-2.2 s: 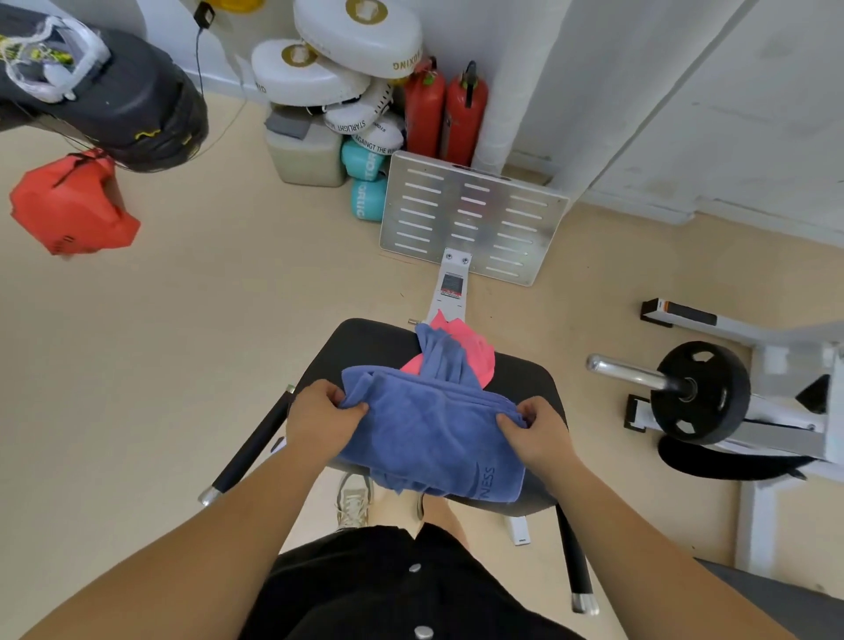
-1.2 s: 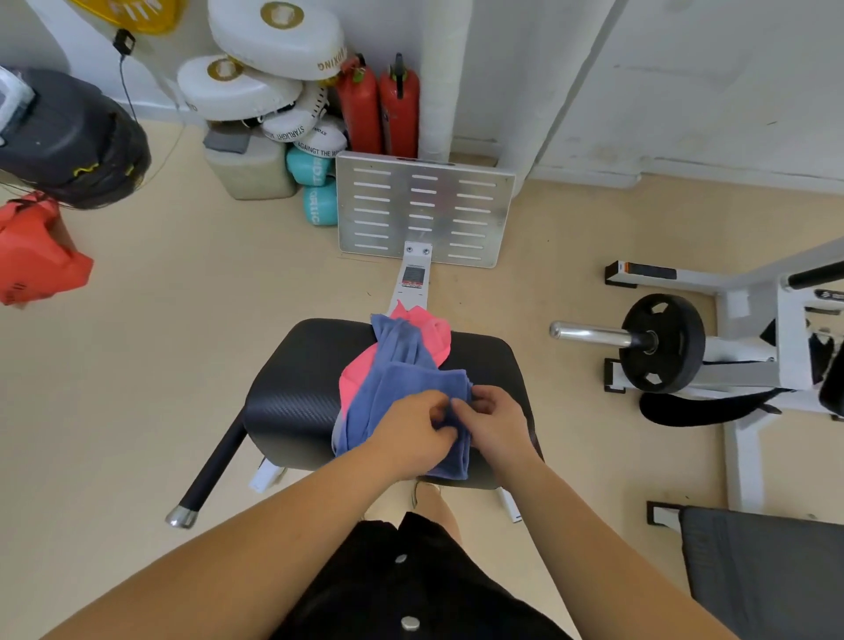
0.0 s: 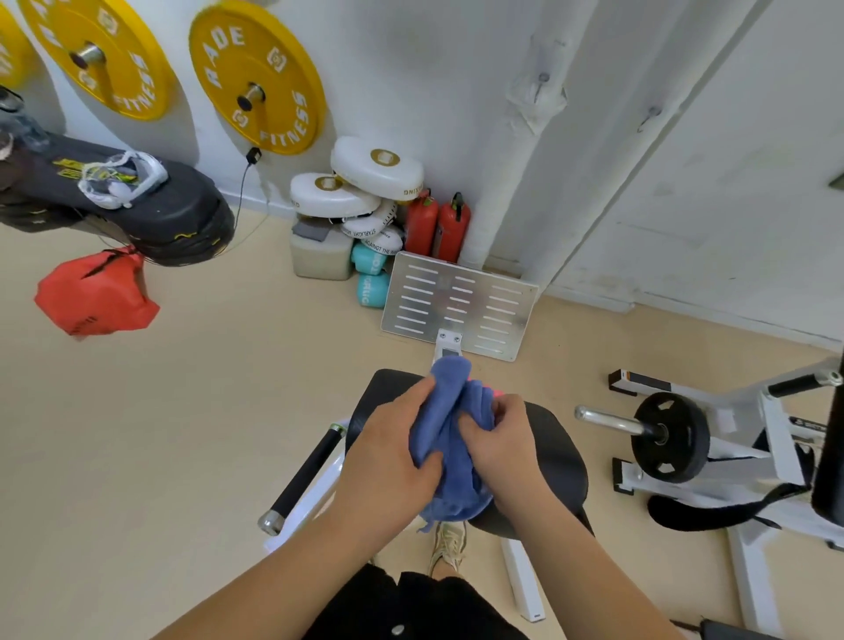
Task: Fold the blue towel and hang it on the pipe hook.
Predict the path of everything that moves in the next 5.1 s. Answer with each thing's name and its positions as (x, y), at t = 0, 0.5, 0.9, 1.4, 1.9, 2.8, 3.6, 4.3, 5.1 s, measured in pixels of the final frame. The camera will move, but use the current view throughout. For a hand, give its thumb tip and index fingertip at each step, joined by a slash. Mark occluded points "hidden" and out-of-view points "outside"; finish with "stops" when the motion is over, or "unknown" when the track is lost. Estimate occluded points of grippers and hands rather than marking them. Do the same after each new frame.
blue towel: (451, 412) (435, 453) (342, 509) outside outside (306, 3) outside outside outside
left hand: (439, 442)/(447, 380) (440, 548)/(464, 491) (309, 576)/(299, 519) outside outside outside outside outside outside
right hand: (462, 408)/(479, 415) (436, 440)/(432, 428) (363, 490)/(359, 451) outside outside/(50, 201) outside outside outside outside

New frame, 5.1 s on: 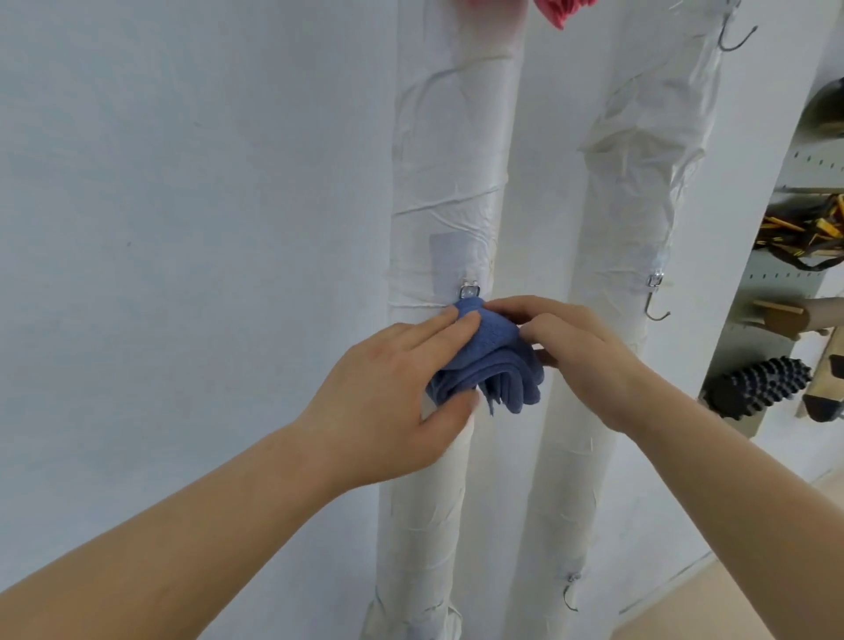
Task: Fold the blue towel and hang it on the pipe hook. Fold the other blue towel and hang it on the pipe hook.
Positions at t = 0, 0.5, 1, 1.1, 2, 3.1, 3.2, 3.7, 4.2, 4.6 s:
blue towel: (485, 354) (491, 362) (482, 353) (472, 354) (424, 443) hidden hidden hidden hidden hidden
left hand: (468, 388)/(473, 316) (445, 345)/(467, 318) (444, 316)/(462, 296) (427, 334)/(446, 296) outside unknown
right hand: (527, 329)/(478, 314) (509, 300)/(471, 328) (504, 289)/(488, 296) (500, 300)/(483, 299) outside unknown

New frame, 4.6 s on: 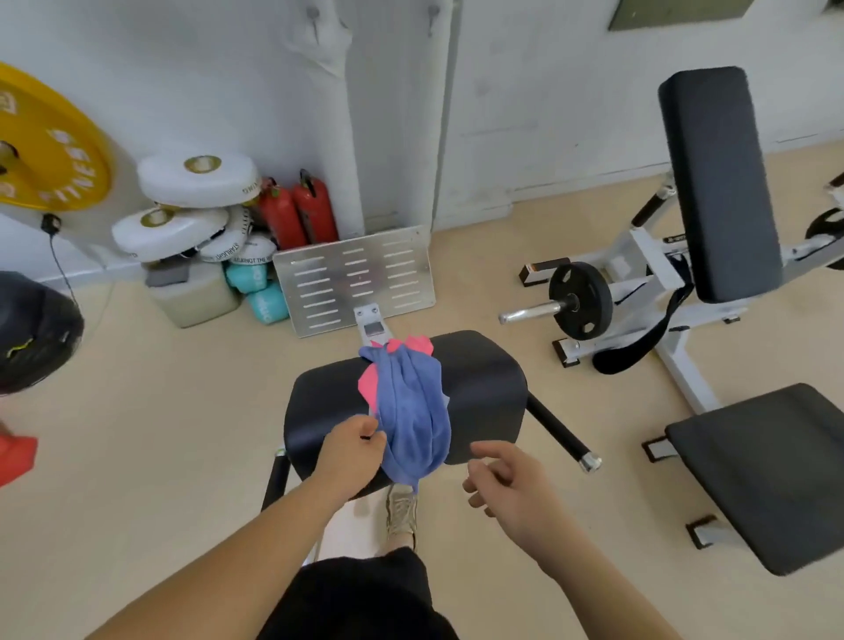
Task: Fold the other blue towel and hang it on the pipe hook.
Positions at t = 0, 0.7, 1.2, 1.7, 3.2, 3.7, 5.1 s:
blue towel: (411, 412) (406, 389) (406, 382) (395, 362) (385, 401) (387, 385) (418, 362)
left hand: (376, 435)/(376, 446) (368, 393)/(370, 398) (377, 382)/(382, 380) (362, 331)/(354, 299) (240, 477)/(240, 481) (261, 388)/(263, 373) (433, 364)/(441, 364)
right hand: (474, 464)/(471, 451) (440, 336)/(433, 343) (452, 344)/(441, 346) (402, 283)/(417, 282) (484, 407)/(496, 419) (483, 372)/(489, 370) (435, 343)/(423, 364)

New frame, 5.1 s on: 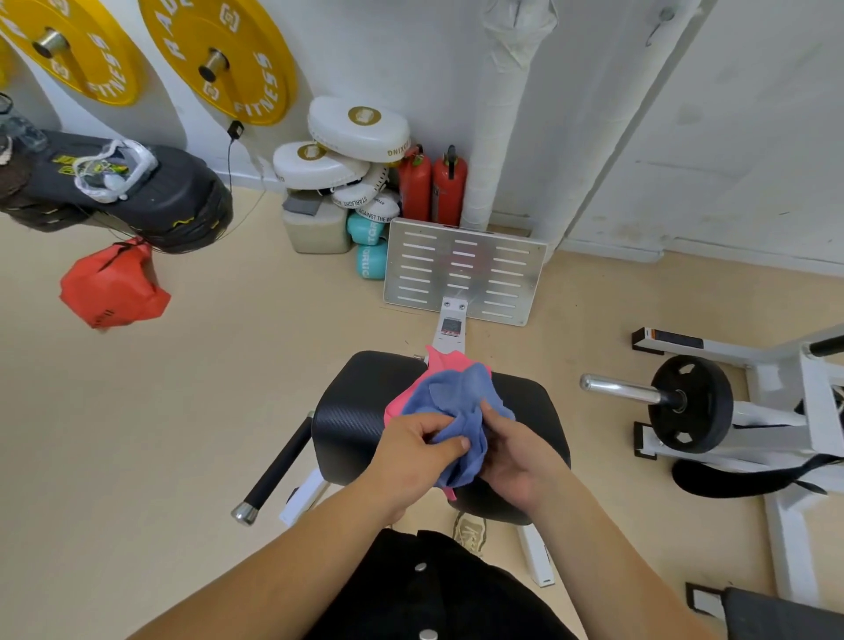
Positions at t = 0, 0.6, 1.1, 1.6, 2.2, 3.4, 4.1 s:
blue towel: (459, 412) (482, 435) (488, 444) (461, 449) (455, 446) (492, 349) (446, 484)
left hand: (464, 439)/(471, 444) (421, 419)/(434, 406) (476, 400)/(491, 390) (462, 395)/(477, 371) (449, 381)/(464, 347) (379, 348)/(374, 351) (332, 512)/(348, 505)
right hand: (481, 410)/(460, 422) (556, 440)/(566, 416) (507, 420)/(503, 413) (485, 391)/(487, 378) (475, 388)/(466, 368) (625, 368)/(626, 368) (557, 562)/(554, 569)

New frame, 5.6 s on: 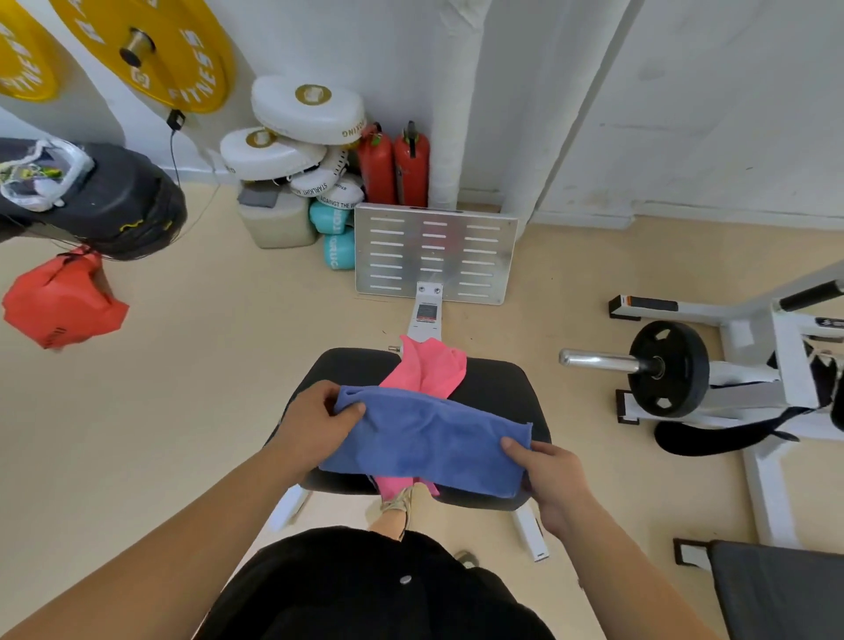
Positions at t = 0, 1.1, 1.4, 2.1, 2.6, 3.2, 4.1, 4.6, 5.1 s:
blue towel: (426, 441) (471, 413) (457, 424) (452, 385) (472, 374) (369, 559) outside outside outside
left hand: (356, 404)/(350, 406) (436, 379)/(429, 344) (440, 409)/(444, 390) (442, 368)/(461, 381) (447, 399)/(442, 357) (327, 579)/(328, 536) outside outside outside
right hand: (504, 440)/(509, 445) (495, 388)/(491, 383) (504, 381)/(495, 381) (459, 386)/(457, 405) (499, 357)/(492, 350) (408, 551)/(405, 483) outside outside outside

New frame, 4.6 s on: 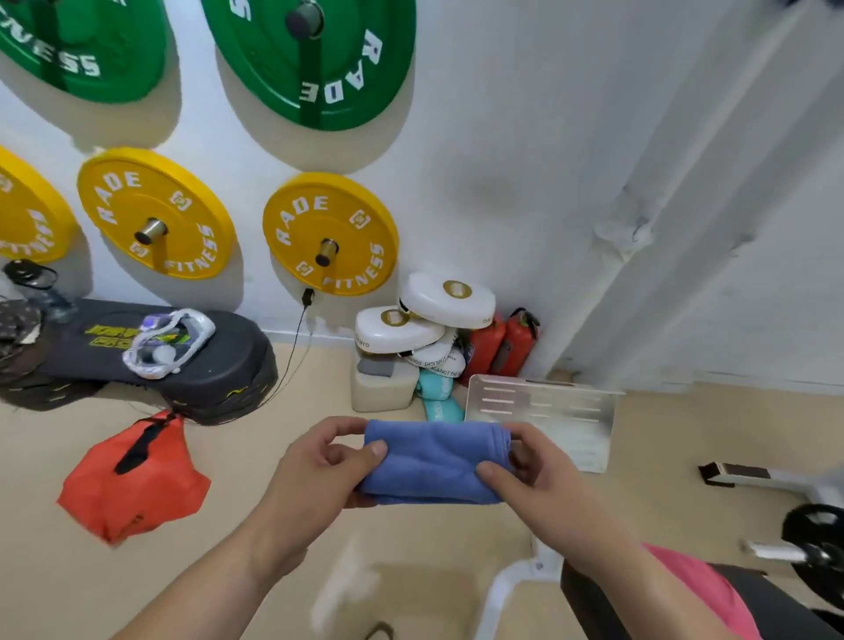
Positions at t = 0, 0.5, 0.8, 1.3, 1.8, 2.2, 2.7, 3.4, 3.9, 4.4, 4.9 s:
blue towel: (435, 462) (538, 249) (611, 191) (671, 204) (650, 228) (639, 239) (637, 240) (636, 244) (643, 237) stops
left hand: (378, 446)/(376, 432) (506, 214)/(509, 207) (588, 151)/(591, 148) (651, 186)/(646, 176) (630, 216)/(631, 207) (625, 226)/(625, 216) (640, 228)/(640, 229) (631, 235)/(635, 234) (632, 221)/(634, 219) (598, 232)/(603, 230) (559, 244)/(562, 243)
right hand: (482, 467)/(481, 435) (583, 243)/(587, 216) (656, 184)/(655, 166) (705, 193)/(707, 181) (679, 222)/(679, 210) (662, 231)/(667, 224) (659, 234)/(650, 229) (655, 225)/(642, 230) (666, 220)/(660, 222) (659, 224)/(655, 226) (614, 238)/(612, 237)

